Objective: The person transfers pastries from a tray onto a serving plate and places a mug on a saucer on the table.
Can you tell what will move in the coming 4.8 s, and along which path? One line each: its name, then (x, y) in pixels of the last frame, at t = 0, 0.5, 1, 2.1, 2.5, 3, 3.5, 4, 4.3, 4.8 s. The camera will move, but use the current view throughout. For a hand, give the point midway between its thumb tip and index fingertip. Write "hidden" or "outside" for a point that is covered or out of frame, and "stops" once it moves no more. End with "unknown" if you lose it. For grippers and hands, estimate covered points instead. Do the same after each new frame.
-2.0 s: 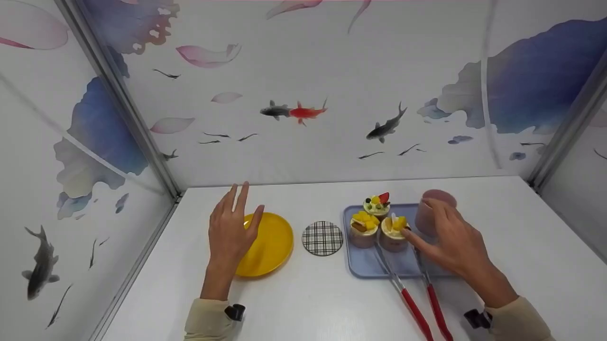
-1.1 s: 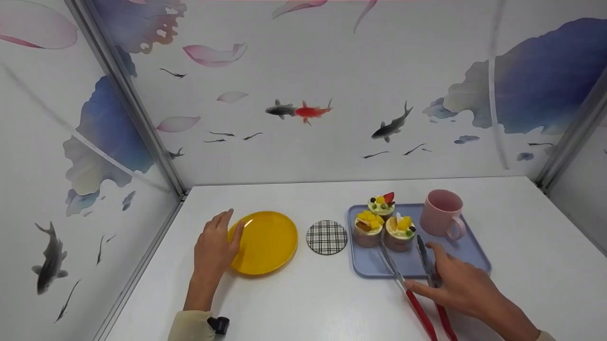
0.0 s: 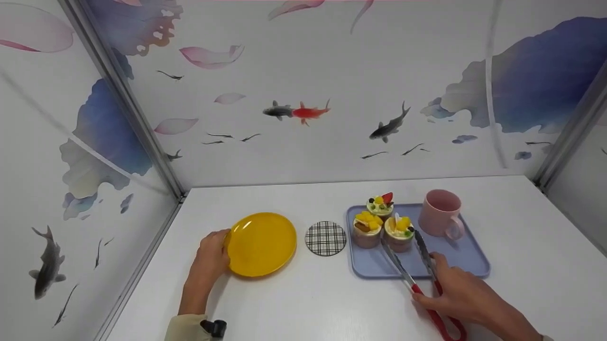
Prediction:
metal tongs with red handles: (424, 282) (430, 275) (432, 259) (431, 252) (431, 251) (433, 248) (434, 244) (434, 242) (434, 240) (429, 238)
cupcake with orange slices and blueberry: (399, 232) (399, 232) (399, 232) (399, 230) (400, 229) (402, 226) (403, 220) (401, 218) (404, 214) (397, 212)
right hand: (425, 278) (432, 278) (437, 263) (433, 258) (435, 260) (437, 259) (439, 254) (438, 252) (438, 248) (433, 245)

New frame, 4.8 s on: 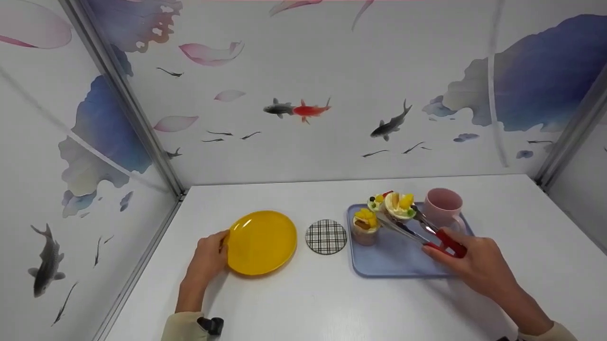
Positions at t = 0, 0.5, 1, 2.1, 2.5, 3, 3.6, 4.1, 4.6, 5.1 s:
metal tongs with red handles: (431, 237) (415, 233) (390, 233) (358, 234) (352, 235) (345, 236) (332, 237) (322, 237) (312, 240) (307, 240)
cupcake with orange slices and blueberry: (398, 210) (382, 207) (357, 209) (326, 212) (320, 213) (312, 214) (302, 216) (293, 217) (284, 224) (280, 224)
right hand: (434, 243) (419, 238) (392, 239) (362, 238) (355, 238) (346, 239) (335, 240) (325, 241) (316, 244) (310, 246)

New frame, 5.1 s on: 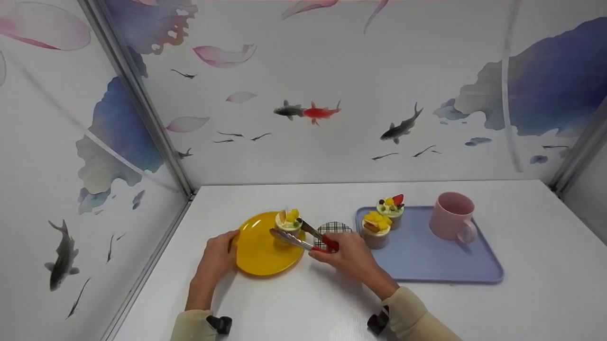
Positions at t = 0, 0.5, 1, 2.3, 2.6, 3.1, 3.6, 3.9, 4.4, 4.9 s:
metal tongs with red handles: (316, 242) (311, 241) (308, 239) (320, 240) (322, 238) (327, 234) (345, 228) (354, 226) (373, 227) (390, 232)
right hand: (318, 248) (315, 248) (312, 248) (325, 247) (326, 244) (331, 239) (349, 232) (357, 233) (376, 233) (393, 238)

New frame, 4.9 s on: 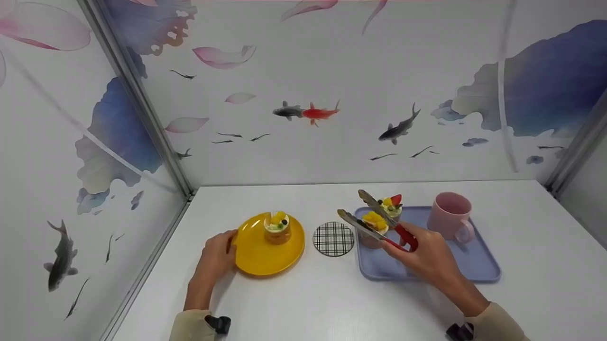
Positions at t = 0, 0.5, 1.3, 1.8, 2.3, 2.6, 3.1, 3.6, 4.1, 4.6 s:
metal tongs with red handles: (388, 232) (399, 236) (417, 245) (424, 251) (424, 257) (420, 257) (410, 251) (407, 250) stops
right hand: (392, 237) (402, 242) (420, 251) (428, 257) (428, 267) (425, 267) (415, 261) (410, 257) stops

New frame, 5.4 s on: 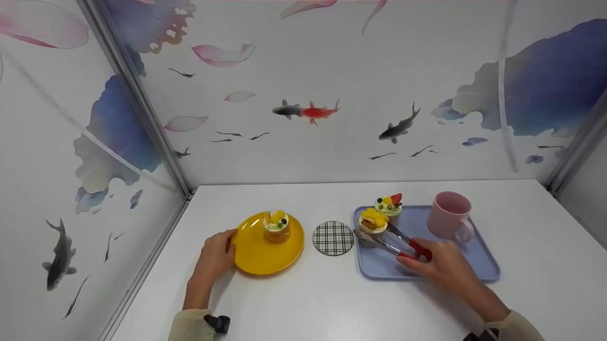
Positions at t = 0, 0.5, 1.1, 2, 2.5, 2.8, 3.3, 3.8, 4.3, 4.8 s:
metal tongs with red handles: (404, 247) (403, 247) (400, 246) (390, 246) (382, 246) (375, 246) (367, 248) (357, 249) (346, 250) (341, 250)
cupcake with mango chunks and brown biscuit: (373, 226) (371, 226) (368, 225) (358, 224) (349, 225) (343, 226) (334, 227) (324, 228) (314, 230) (308, 232)
right hand: (406, 257) (403, 255) (401, 255) (391, 251) (383, 253) (376, 253) (368, 256) (358, 257) (348, 256) (343, 254)

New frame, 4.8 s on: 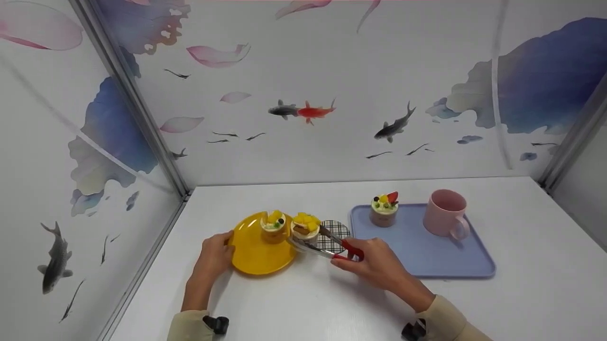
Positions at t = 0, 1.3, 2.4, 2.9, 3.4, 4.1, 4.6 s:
metal tongs with red handles: (338, 249) (319, 255) (313, 261) (316, 260) (303, 261) (297, 262) (316, 261)
cupcake with mango chunks and brown biscuit: (305, 231) (287, 239) (278, 247) (279, 246) (267, 247) (259, 247) (258, 247)
right hand: (340, 253) (324, 264) (318, 270) (322, 270) (308, 270) (304, 272) (322, 269)

